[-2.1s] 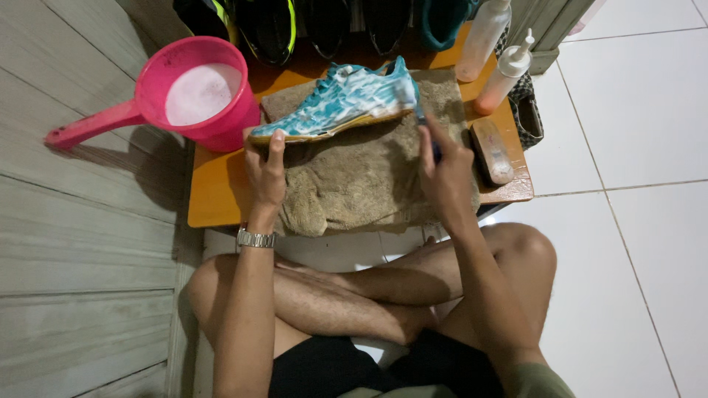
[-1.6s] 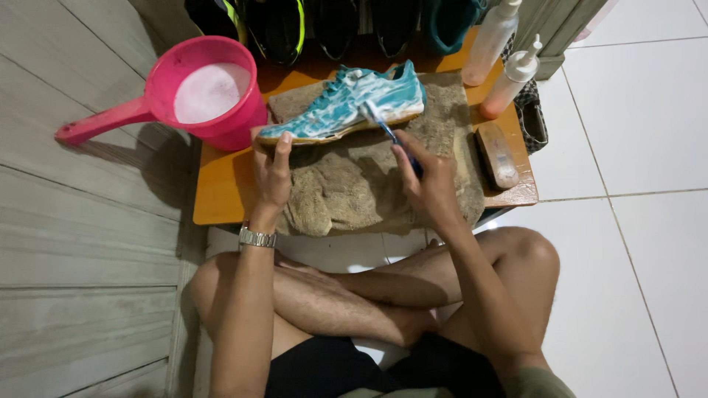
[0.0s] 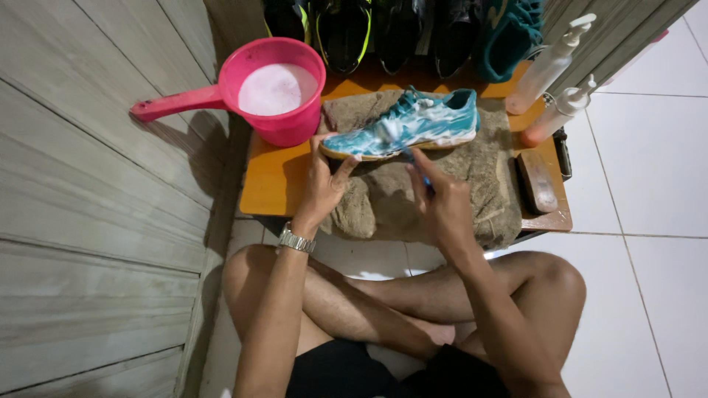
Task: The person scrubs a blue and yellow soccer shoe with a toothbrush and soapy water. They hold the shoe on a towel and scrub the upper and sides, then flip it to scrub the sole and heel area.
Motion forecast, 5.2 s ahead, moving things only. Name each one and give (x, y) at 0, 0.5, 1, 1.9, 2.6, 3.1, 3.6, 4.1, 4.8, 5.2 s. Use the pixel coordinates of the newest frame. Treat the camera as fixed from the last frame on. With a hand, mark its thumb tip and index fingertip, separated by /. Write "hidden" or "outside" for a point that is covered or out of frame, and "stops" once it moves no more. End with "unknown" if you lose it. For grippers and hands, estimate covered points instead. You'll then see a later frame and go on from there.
blue toothbrush: (408, 154) (412, 163) (436, 159) (439, 143) (463, 148) (470, 150) (478, 155) (479, 152) (477, 137) (478, 151)
left hand: (364, 153)/(341, 135) (366, 141)/(345, 134) (362, 136)/(338, 132) (361, 142)/(340, 136) (354, 144)/(335, 138) (356, 144)/(335, 139) (356, 142)/(334, 139) (355, 144)/(334, 140) (354, 143)/(332, 139) (357, 150)/(333, 140)
right hand: (408, 172)/(409, 150) (415, 187)/(415, 167) (437, 180)/(435, 161) (436, 158)/(435, 136) (458, 162)/(461, 147) (468, 169)/(469, 153) (474, 168)/(476, 153) (474, 165)/(474, 150) (466, 143)/(469, 129) (466, 160)/(467, 140)

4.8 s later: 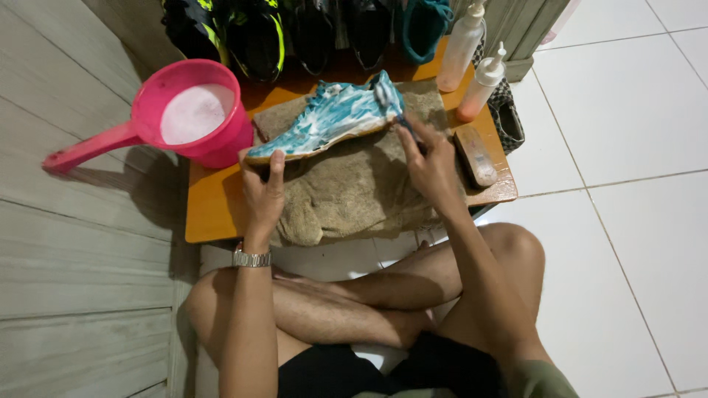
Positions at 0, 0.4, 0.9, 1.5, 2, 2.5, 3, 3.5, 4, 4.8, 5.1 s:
blue soccer shoe with yellow sole: (330, 119) (332, 120) (341, 143) (343, 142) (341, 141) (342, 141) (346, 137) (340, 141) (342, 140) (340, 133) (338, 127)
blue toothbrush: (403, 121) (402, 136) (330, 191) (298, 184) (313, 178) (330, 174) (301, 161) (308, 170) (325, 186) (338, 180) (342, 172)
left hand: (280, 151)/(265, 149) (287, 156)/(266, 150) (304, 199)/(270, 149) (315, 195)/(283, 152) (309, 191)/(276, 147) (313, 194)/(278, 148) (313, 193)/(281, 158) (311, 193)/(271, 147) (313, 193)/(280, 149) (309, 183)/(277, 147) (301, 173)/(272, 142)
right hand: (392, 129)/(395, 114) (391, 147)/(390, 127) (332, 206)/(331, 194) (298, 193)/(309, 200) (310, 187)/(327, 193) (332, 183)/(337, 184) (306, 173)/(315, 179) (306, 188)/(318, 190) (320, 199)/(330, 193) (336, 196)/(341, 193) (342, 189)/(344, 186)

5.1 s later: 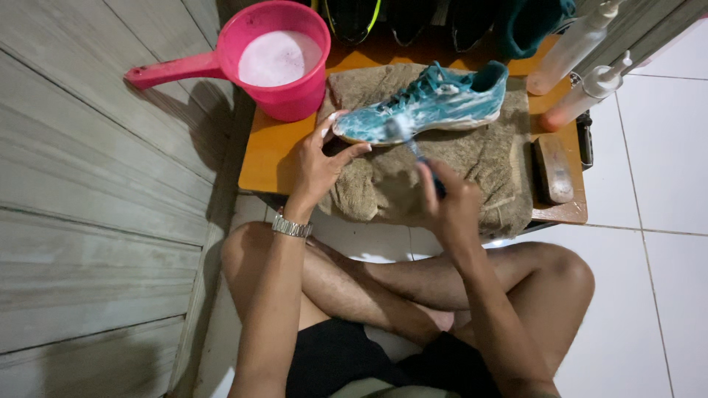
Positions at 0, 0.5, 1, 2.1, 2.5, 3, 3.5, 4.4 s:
blue toothbrush: (417, 154) (369, 148) (436, 140) (404, 151) (443, 134) (445, 133) (439, 132) (477, 110)
left hand: (374, 146)/(349, 107) (368, 142)/(350, 108) (371, 138)/(351, 109) (377, 127)/(352, 105) (376, 125)/(349, 105) (377, 129)/(349, 107) stops
right hand: (413, 171)/(414, 169) (375, 165)/(376, 156) (433, 156)/(434, 151) (403, 164)/(402, 161) (445, 150)/(440, 146) (442, 149)/(440, 144) (433, 147)/(434, 138) (470, 119)/(472, 107)

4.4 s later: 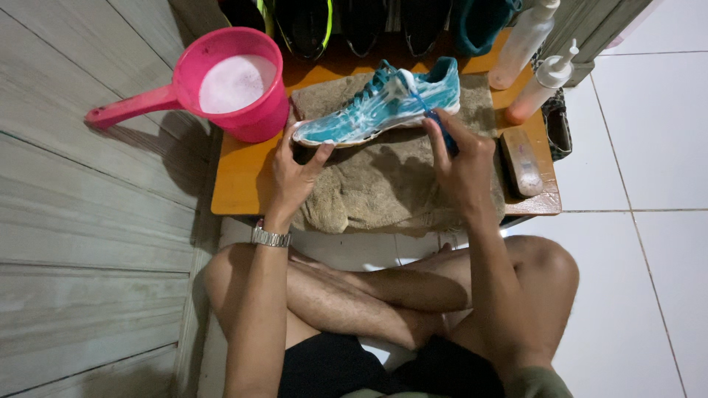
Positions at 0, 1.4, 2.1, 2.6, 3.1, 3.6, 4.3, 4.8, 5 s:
blue soccer shoe with yellow sole: (383, 106) (382, 104) (382, 102) (382, 105) (381, 104) (380, 101) (380, 94) (379, 92) (370, 98)
blue toothbrush: (429, 113) (392, 142) (400, 133) (386, 145) (403, 135) (414, 126) (377, 148) (420, 128) (442, 125)
left hand: (338, 144)/(313, 120) (335, 142)/(307, 122) (335, 140)/(311, 122) (335, 142)/(312, 122) (336, 143)/(308, 120) (333, 136)/(306, 118) (349, 122)/(315, 119) (341, 104)/(298, 108) (329, 104)/(290, 114)
right hand: (423, 122)/(425, 110) (393, 160)/(391, 150) (401, 149)/(398, 139) (388, 160)/(385, 153) (400, 150)/(400, 137) (416, 140)/(410, 132) (377, 165)/(376, 163) (424, 145)/(416, 138) (442, 138)/(438, 128)

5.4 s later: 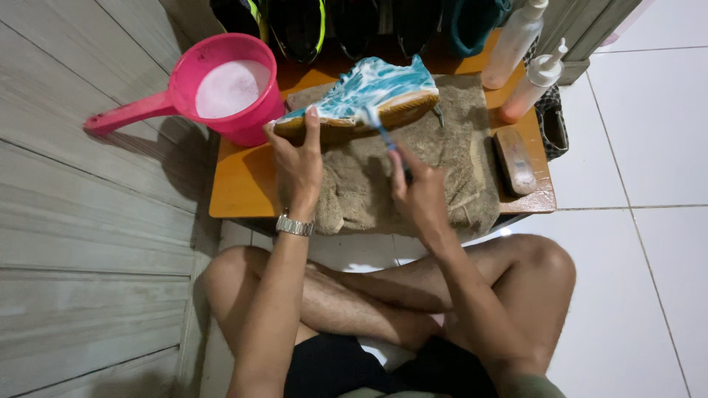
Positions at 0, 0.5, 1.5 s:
blue soccer shoe with yellow sole: (361, 99) (362, 101) (368, 112)
blue toothbrush: (387, 140) (441, 123) (439, 127)
left hand: (317, 104)/(278, 116) (322, 112)/(284, 115) (320, 137)/(293, 119)
right hand: (387, 157)/(386, 146) (438, 135)/(438, 125) (436, 137)/(432, 139)

